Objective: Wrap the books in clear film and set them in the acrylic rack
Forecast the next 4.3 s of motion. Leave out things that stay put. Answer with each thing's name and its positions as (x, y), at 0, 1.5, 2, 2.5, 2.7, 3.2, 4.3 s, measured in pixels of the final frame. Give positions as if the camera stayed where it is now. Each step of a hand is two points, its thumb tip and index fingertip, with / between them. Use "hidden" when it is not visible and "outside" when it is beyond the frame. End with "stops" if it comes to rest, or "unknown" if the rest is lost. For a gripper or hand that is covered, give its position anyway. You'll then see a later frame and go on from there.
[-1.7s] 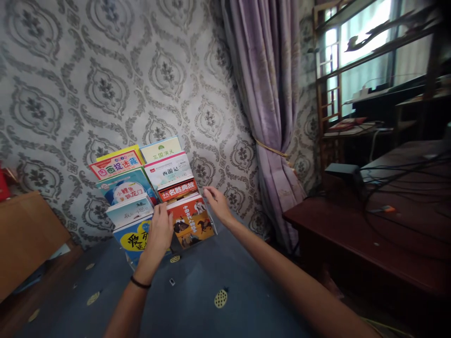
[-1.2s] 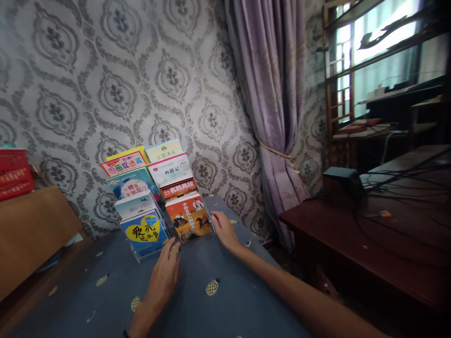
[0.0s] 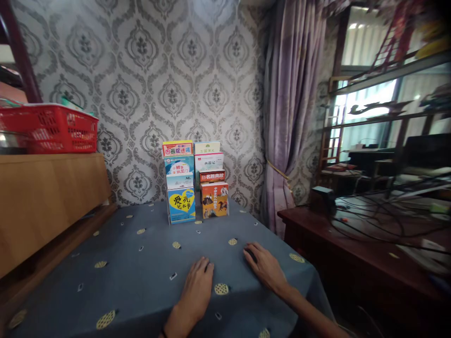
left hand: (202, 275)/(213, 265) (172, 222)/(171, 218) unknown
right hand: (244, 251)/(241, 252) (203, 218)/(199, 213) (192, 197)/(195, 191) (192, 198)/(194, 191) (192, 202)/(194, 197) (192, 213)/(194, 204) (195, 220)/(195, 214)

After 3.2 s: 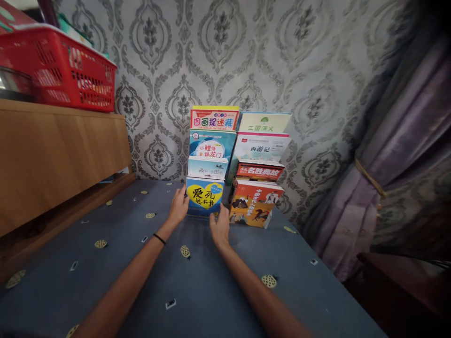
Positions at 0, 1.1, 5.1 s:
left hand: (187, 197)/(189, 184) (177, 203)/(182, 196) (196, 121)/(201, 109)
right hand: (212, 214)/(218, 201) (214, 223)/(216, 214) (251, 116)/(243, 110)

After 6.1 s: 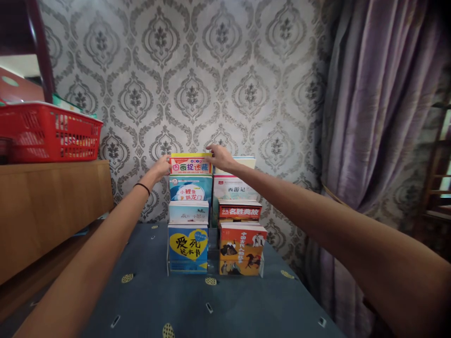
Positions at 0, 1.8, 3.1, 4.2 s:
left hand: (176, 168)/(176, 159) (179, 170)/(178, 170) (176, 191)/(176, 192) (173, 189)/(177, 188)
right hand: (205, 157)/(206, 149) (205, 160)/(206, 154) (207, 161)/(211, 163) (209, 160)/(210, 157)

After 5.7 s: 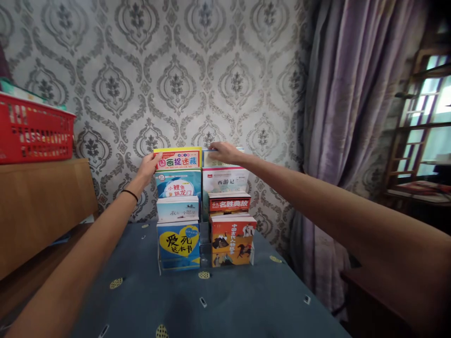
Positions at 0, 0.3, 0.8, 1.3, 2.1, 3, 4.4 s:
left hand: (164, 150)/(165, 155) (158, 147)/(165, 156) (143, 168)/(151, 174) (139, 196)/(148, 201) outside/(167, 337) outside outside
right hand: (211, 155)/(209, 151) (212, 154)/(211, 148) (238, 146)/(239, 144) (243, 170)/(240, 162) outside outside outside

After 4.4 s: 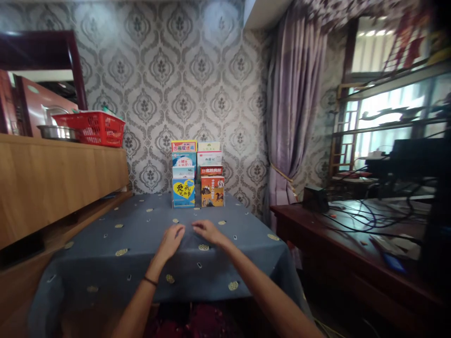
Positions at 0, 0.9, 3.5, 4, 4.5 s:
left hand: (182, 232)/(186, 231) (193, 195)/(195, 198) (205, 166)/(204, 163) (204, 179)/(201, 173) unknown
right hand: (193, 229)/(189, 227) (216, 164)/(214, 161) unknown

